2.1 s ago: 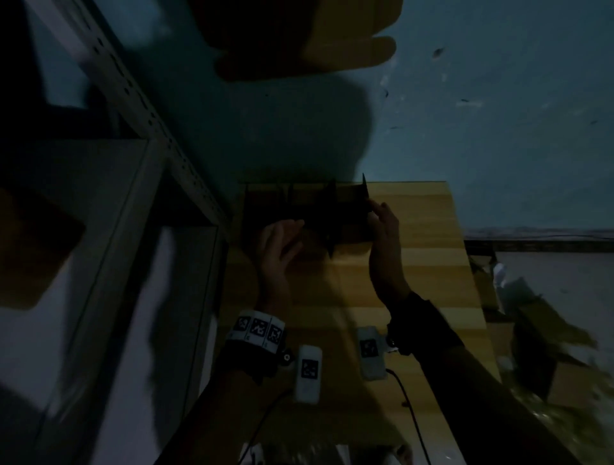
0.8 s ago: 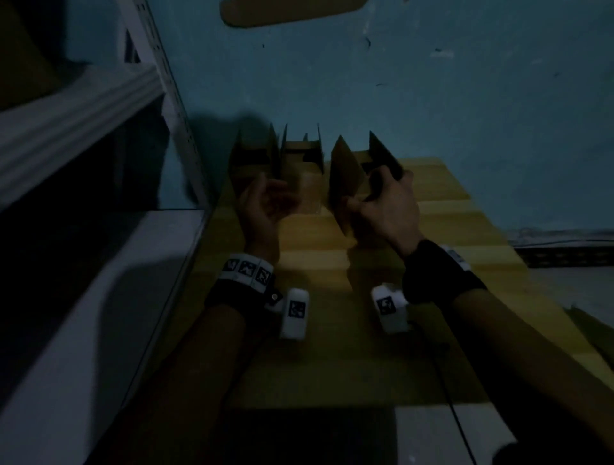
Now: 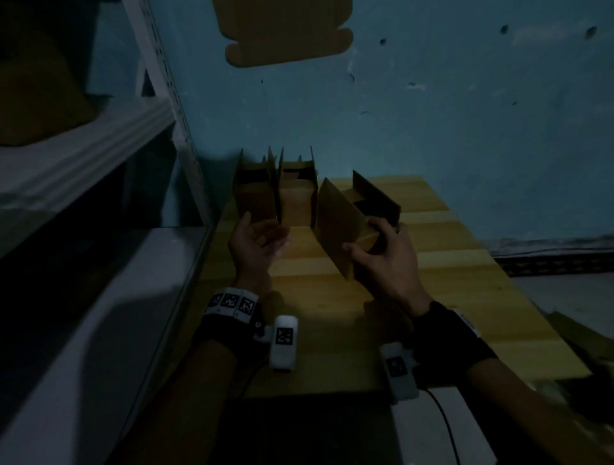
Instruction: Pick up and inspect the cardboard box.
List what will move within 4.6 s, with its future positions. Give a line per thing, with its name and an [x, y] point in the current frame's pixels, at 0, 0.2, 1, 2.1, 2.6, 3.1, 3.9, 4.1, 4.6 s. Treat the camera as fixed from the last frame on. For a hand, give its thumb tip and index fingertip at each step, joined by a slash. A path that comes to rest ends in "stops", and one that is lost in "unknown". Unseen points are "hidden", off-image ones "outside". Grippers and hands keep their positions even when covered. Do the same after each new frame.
small brown cardboard box: [355, 222] [358, 222] [336, 221] [345, 212] [351, 206] [348, 212] [345, 217] [353, 208] [359, 202]
left hand: [249, 212]/[278, 224] [255, 212]/[282, 222] [258, 213]/[278, 223] [316, 220]/[309, 200] [301, 211]/[302, 207] [309, 233]/[303, 222] [307, 242]/[302, 224] [315, 221]/[313, 216] [308, 212]/[305, 210]
right hand: [345, 244]/[365, 217] [350, 242]/[369, 216] [348, 227]/[368, 201] [381, 211]/[370, 213] [356, 216]/[359, 208] [350, 223]/[377, 201] [342, 228]/[375, 202] [349, 221]/[379, 200] [365, 213]/[366, 201]

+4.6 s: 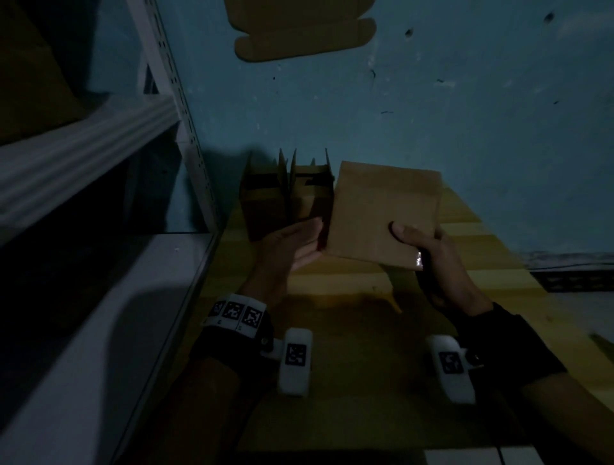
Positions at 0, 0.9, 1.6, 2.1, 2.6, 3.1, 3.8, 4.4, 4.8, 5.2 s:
small brown cardboard box: [385, 215] [350, 210] [353, 214] [349, 213] [350, 216] [356, 218] [359, 219] [351, 217] [353, 220] [344, 212]
left hand: [324, 225]/[321, 222] [330, 222]/[310, 218] [339, 240]/[320, 218] [339, 240]/[319, 218] [332, 240]/[317, 219] [342, 241]/[326, 217] [349, 245]/[329, 216] [337, 240]/[322, 221] [337, 249]/[322, 226] [333, 236]/[318, 219]
right hand: [393, 228]/[391, 213] [372, 241]/[369, 222] [363, 265]/[371, 222] [364, 263]/[369, 220] [364, 256]/[365, 225] [367, 258]/[373, 221] [375, 257]/[381, 215] [366, 253]/[369, 219] [374, 265]/[368, 226] [399, 220]/[376, 223]

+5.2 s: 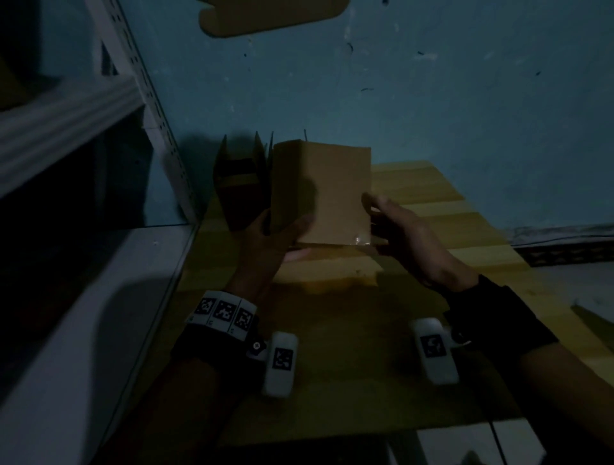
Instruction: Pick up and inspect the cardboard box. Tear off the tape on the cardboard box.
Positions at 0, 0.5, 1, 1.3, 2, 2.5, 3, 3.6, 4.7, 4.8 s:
small brown cardboard box: [321, 194] [327, 198] [316, 196] [317, 202] [326, 225] [321, 220] [320, 217] [322, 222] [324, 230] [324, 230]
left hand: [311, 220]/[296, 203] [326, 224]/[290, 202] [310, 218]/[289, 206] [307, 216]/[294, 208] [305, 215]/[303, 220] [304, 214]/[299, 218] [322, 212]/[292, 225] [324, 217]/[299, 231] [322, 238]/[308, 232] [321, 239]/[310, 232]
right hand: [377, 200]/[354, 204] [353, 238]/[358, 248] [361, 241]/[360, 246] [365, 238]/[366, 246] [387, 231]/[381, 230] [391, 215]/[387, 230] [345, 250]/[374, 222] [352, 244]/[372, 208] [348, 253]/[357, 207] [349, 253]/[356, 208]

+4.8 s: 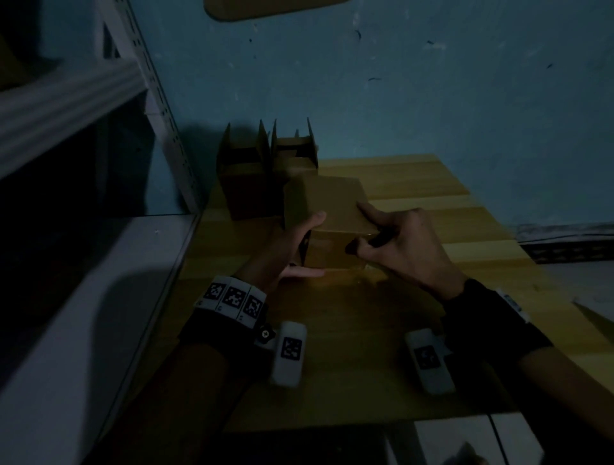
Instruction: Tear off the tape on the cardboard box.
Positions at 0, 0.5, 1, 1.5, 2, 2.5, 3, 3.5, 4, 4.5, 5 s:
left hand: [325, 229]/[313, 222] [329, 216]/[307, 223] [329, 215]/[305, 222] [330, 216]/[306, 221] [326, 217]/[306, 224] [325, 215]/[306, 220] [318, 210]/[301, 222] [325, 212]/[303, 223] [322, 216]/[313, 221] [312, 210]/[306, 221] [323, 211]/[311, 222]
right hand: [353, 244]/[362, 199] [351, 241]/[360, 196] [353, 243]/[361, 195] [358, 242]/[365, 199] [358, 238]/[365, 237] [361, 238]/[372, 240] [369, 232]/[375, 236] [358, 233]/[374, 237] [375, 241]/[381, 248] [371, 235]/[376, 217] [356, 251]/[379, 236]

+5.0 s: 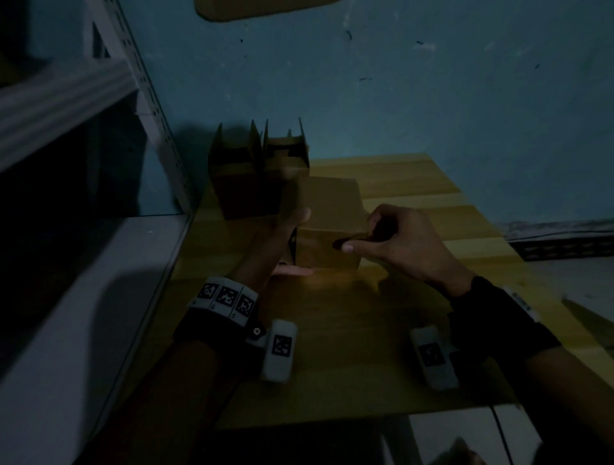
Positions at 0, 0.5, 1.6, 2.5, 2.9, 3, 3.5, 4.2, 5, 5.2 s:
small brown cardboard box: [324, 221] [325, 222] [314, 215] [328, 195] [331, 188] [331, 188] [329, 188] [308, 196] [315, 197] [318, 200]
strip of clear tape: hidden hidden [356, 225] [357, 197] hidden hidden hidden [352, 234] [346, 237] [356, 235]
left hand: [313, 210]/[302, 221] [315, 211]/[300, 220] [294, 212]/[298, 223] [324, 212]/[304, 215] [352, 205]/[303, 203] [350, 212]/[302, 202] [327, 218]/[320, 215] [319, 239]/[308, 231] [316, 230]/[314, 231] [312, 235]/[314, 237]
right hand: [345, 249]/[368, 234] [349, 241]/[365, 245] [361, 217]/[362, 233] [350, 224]/[368, 239] [335, 228]/[323, 225] [334, 231]/[320, 227] [325, 235]/[337, 248] [365, 220]/[380, 241] [354, 232]/[384, 240] [366, 226]/[401, 235]

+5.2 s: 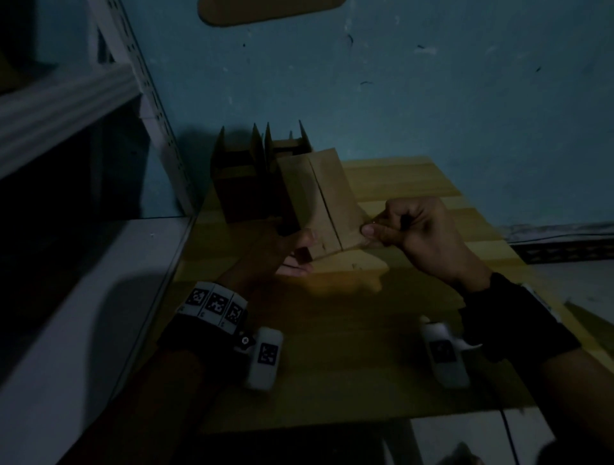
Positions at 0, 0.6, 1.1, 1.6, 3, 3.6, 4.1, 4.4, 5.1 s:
small brown cardboard box: [319, 203] [310, 203] [341, 215] [345, 206] [344, 230] [356, 217] [360, 215] [351, 213] [372, 195]
strip of clear tape: [357, 238] [362, 230] [366, 226] [347, 236] [412, 218] [428, 203] hidden hidden hidden
left hand: [314, 238]/[315, 240] [312, 229]/[309, 237] [308, 230]/[310, 226] [339, 222]/[339, 230] [323, 226]/[320, 227] [340, 249]/[320, 192] [334, 269]/[328, 183] [317, 261]/[315, 182] [338, 221]/[333, 212]
right hand: [367, 229]/[402, 238] [382, 210]/[408, 219] [372, 212]/[398, 220] [353, 226]/[380, 233] [433, 221]/[439, 210] [454, 213]/[448, 209] [423, 175]/[404, 180] [380, 262]/[377, 178] [372, 228]/[406, 162]

